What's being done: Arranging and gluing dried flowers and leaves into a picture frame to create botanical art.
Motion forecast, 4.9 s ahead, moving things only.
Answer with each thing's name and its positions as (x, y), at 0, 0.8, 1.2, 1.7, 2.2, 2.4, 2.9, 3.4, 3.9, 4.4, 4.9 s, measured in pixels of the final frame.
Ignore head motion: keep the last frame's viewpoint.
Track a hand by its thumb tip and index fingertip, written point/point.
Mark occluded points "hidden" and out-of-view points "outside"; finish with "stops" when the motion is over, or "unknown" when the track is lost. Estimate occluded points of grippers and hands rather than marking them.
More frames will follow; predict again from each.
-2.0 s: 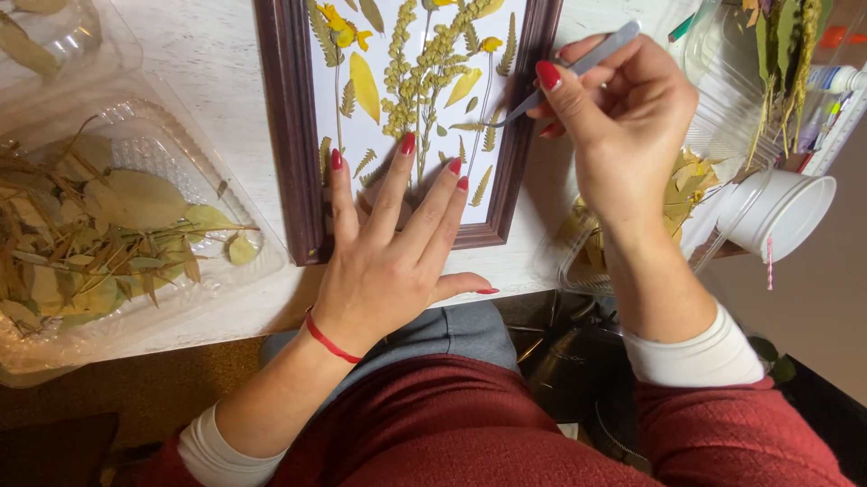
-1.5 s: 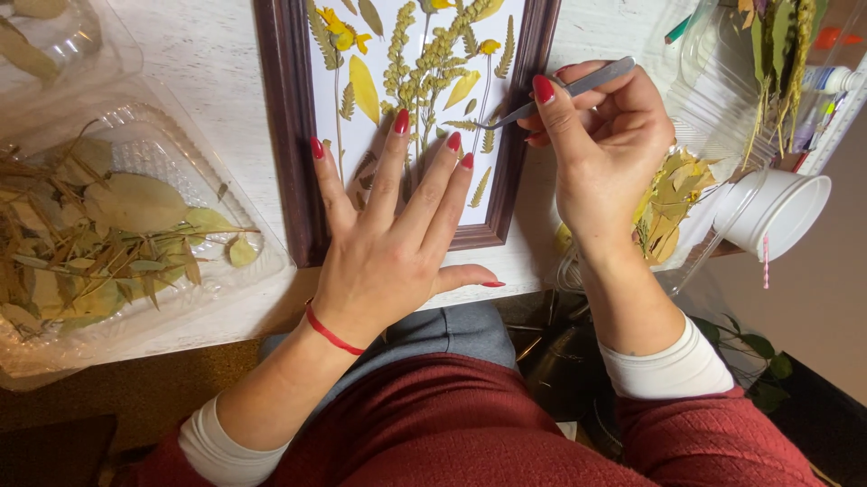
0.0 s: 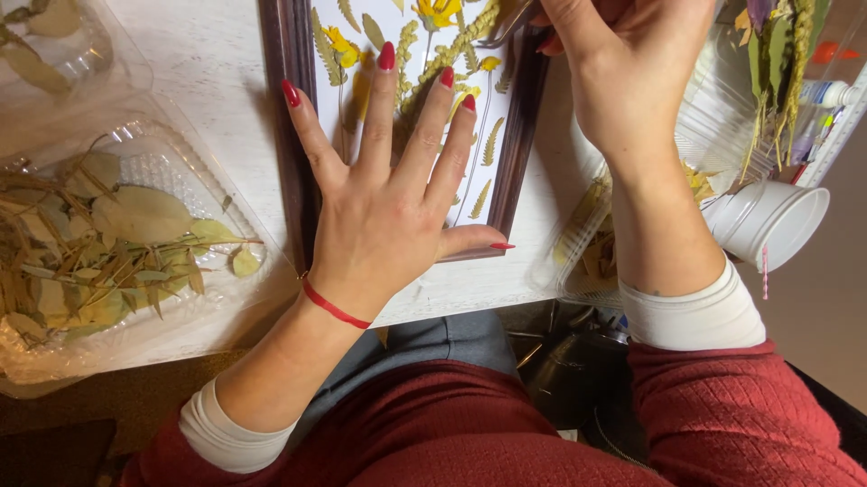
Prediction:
curved metal tweezers: (515, 23) (520, 11) (577, 27) (613, 34) (604, 44) (599, 65) (611, 81) (616, 77) (607, 64) (592, 118) (562, 200)
long dried fern leaflet: (470, 55) (472, 56) (519, 78) (546, 71) (531, 83) (521, 105) (529, 121) (531, 118) (519, 108) (512, 144) (487, 199)
left hand: (508, 242)/(456, 114) (509, 232)/(461, 99) (506, 232)/(465, 98) (500, 228)/(466, 92) (445, 304)/(387, 195) (462, 317)/(405, 217) (489, 252)/(419, 105) (495, 247)/(411, 89) (485, 228)/(411, 64) (477, 279)/(408, 159) (464, 325)/(445, 262)
right hand: outside outside outside outside (613, 21)/(628, 15) (598, 51)/(608, 39) (608, 73)/(620, 58) (614, 65)/(623, 63) (603, 51)/(614, 51) (593, 105)/(602, 95) (560, 193)/(576, 185)

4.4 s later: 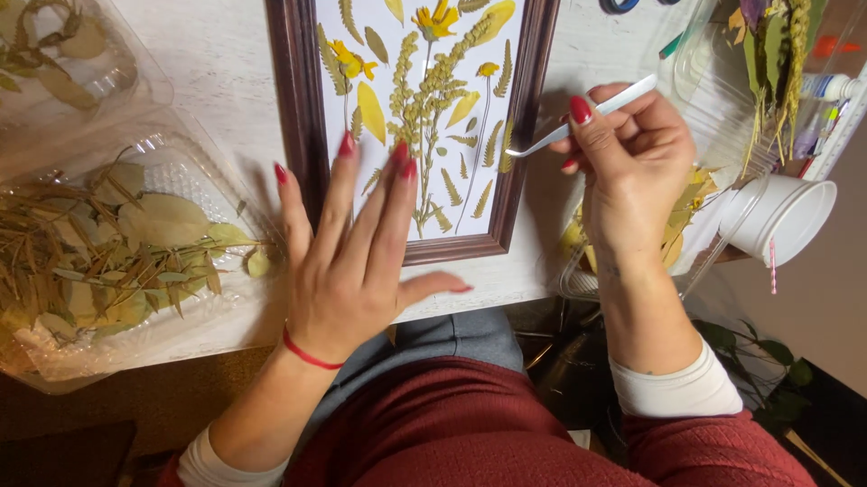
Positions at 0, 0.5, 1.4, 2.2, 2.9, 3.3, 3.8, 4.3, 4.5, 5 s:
curved metal tweezers: (585, 119) (558, 201) (549, 17) (634, 17) (528, 122) (468, 182) (392, 128) (402, 163) (404, 165) (410, 183)
long dried fern leaflet: (507, 146) (484, 201) (443, 49) (578, 57) (559, 70) stops
left hand: (473, 281)/(401, 164) (462, 326)/(442, 264) (456, 335)/(426, 268) (454, 327)/(429, 266) (456, 320)/(425, 256) (467, 333)/(433, 259) (461, 331)/(425, 251) stops
right hand: (586, 107)/(595, 96) (556, 194)/(572, 186) outside outside (740, 3)/outside (474, 188)/(475, 165) (409, 148)/(387, 55) (427, 185)/(406, 124) (424, 179)/(399, 110) (427, 201)/(402, 136)

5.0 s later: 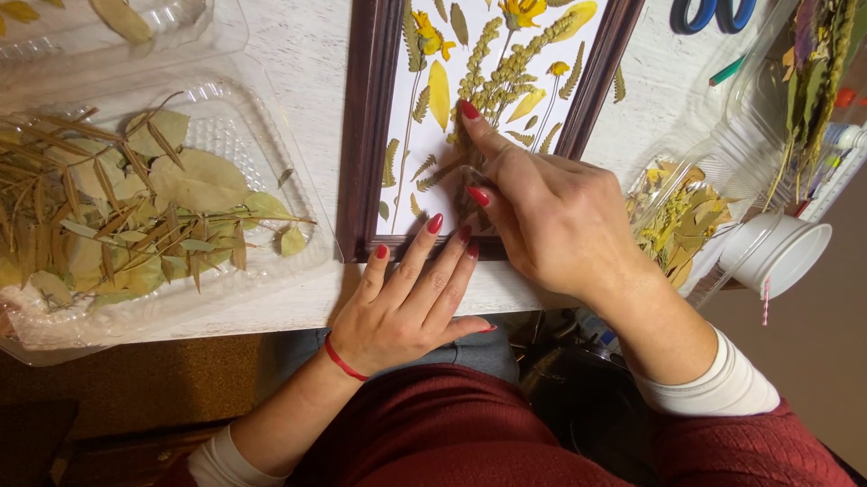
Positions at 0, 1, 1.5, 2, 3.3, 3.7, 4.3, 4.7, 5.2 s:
curved metal tweezers: (477, 176) (629, 208) (566, 197) (564, 210) (543, 180) (554, 179) (544, 175) (547, 177) (539, 172)
left hand: (491, 325)/(470, 243) (489, 311)/(466, 239) (490, 307)/(464, 237) (489, 315)/(458, 221) (489, 315)/(468, 228) (487, 317)/(463, 227) (490, 316)/(463, 225) (492, 312)/(458, 217) (489, 314)/(466, 222)
right hand: (488, 196)/(480, 129) (618, 213)/(639, 190) (540, 212)/(560, 190) (538, 223)/(557, 205) (523, 192)/(540, 171) (534, 190)/(551, 171) (521, 189)/(536, 170) (526, 188)/(540, 171) (516, 187)/(530, 170)

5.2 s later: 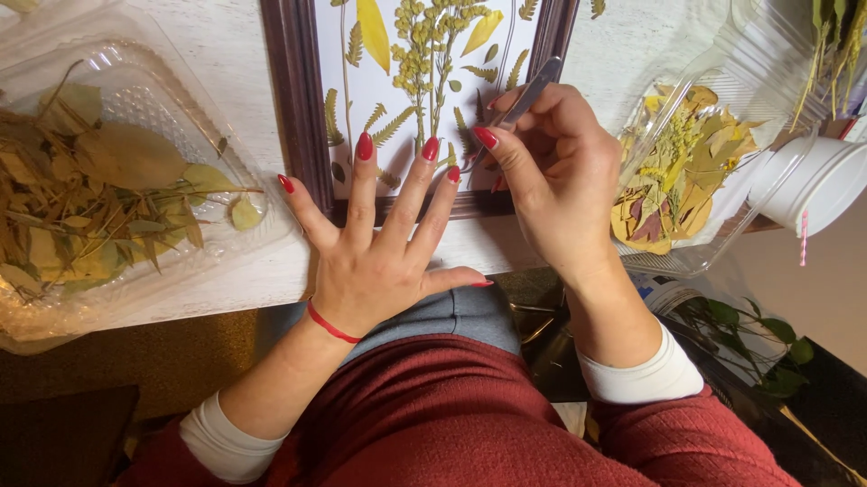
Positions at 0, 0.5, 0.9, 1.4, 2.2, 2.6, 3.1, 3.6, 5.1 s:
curved metal tweezers: (516, 111) (497, 102) (494, 104) (515, 103) (491, 101) (483, 97) (475, 98) (569, 203) (469, 231)
short dried fern leaflet: (452, 158) (454, 159) (456, 167) (468, 170) (454, 172) (450, 169) (441, 163) (439, 171) (439, 171)
left hand: (475, 277)/(442, 178) (476, 283)/(435, 185) (472, 282)/(434, 182) (471, 286)/(430, 181) (471, 279)/(423, 173) (470, 278)/(424, 177) (470, 282)/(430, 178) (469, 294)/(439, 185) (466, 304)/(414, 213)
right hand: (491, 131)/(506, 110) (481, 120)/(489, 90) (476, 129)/(481, 100) (498, 126)/(516, 104) (474, 125)/(482, 100) (466, 124)/(473, 103) (461, 125)/(467, 99) (559, 198)/(558, 209) (459, 226)/(482, 229)

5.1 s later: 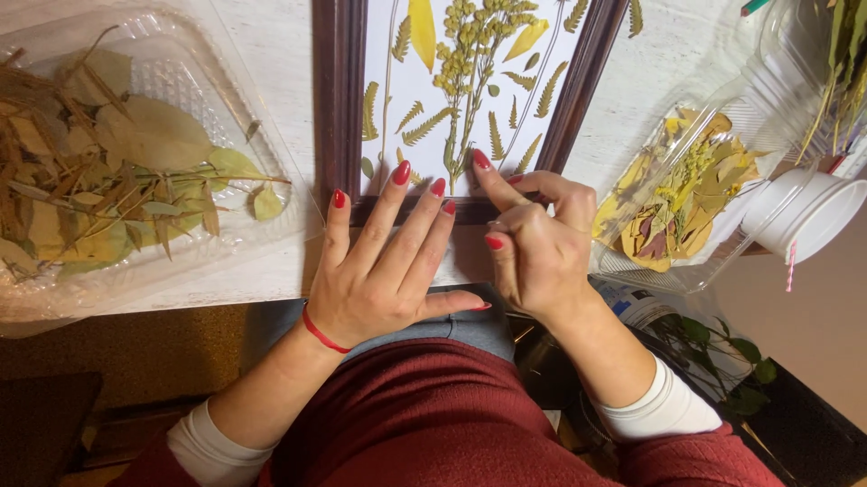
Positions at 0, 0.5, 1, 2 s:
curved metal tweezers: (496, 227) (477, 220) (489, 221) (472, 238)
left hand: (484, 300)/(440, 206) (483, 299)/(439, 208) (483, 299)/(442, 196) (476, 310)/(443, 240)
right hand: (488, 221)/(508, 227) (463, 224)/(489, 217) (475, 219)/(499, 218) (458, 244)/(472, 219)

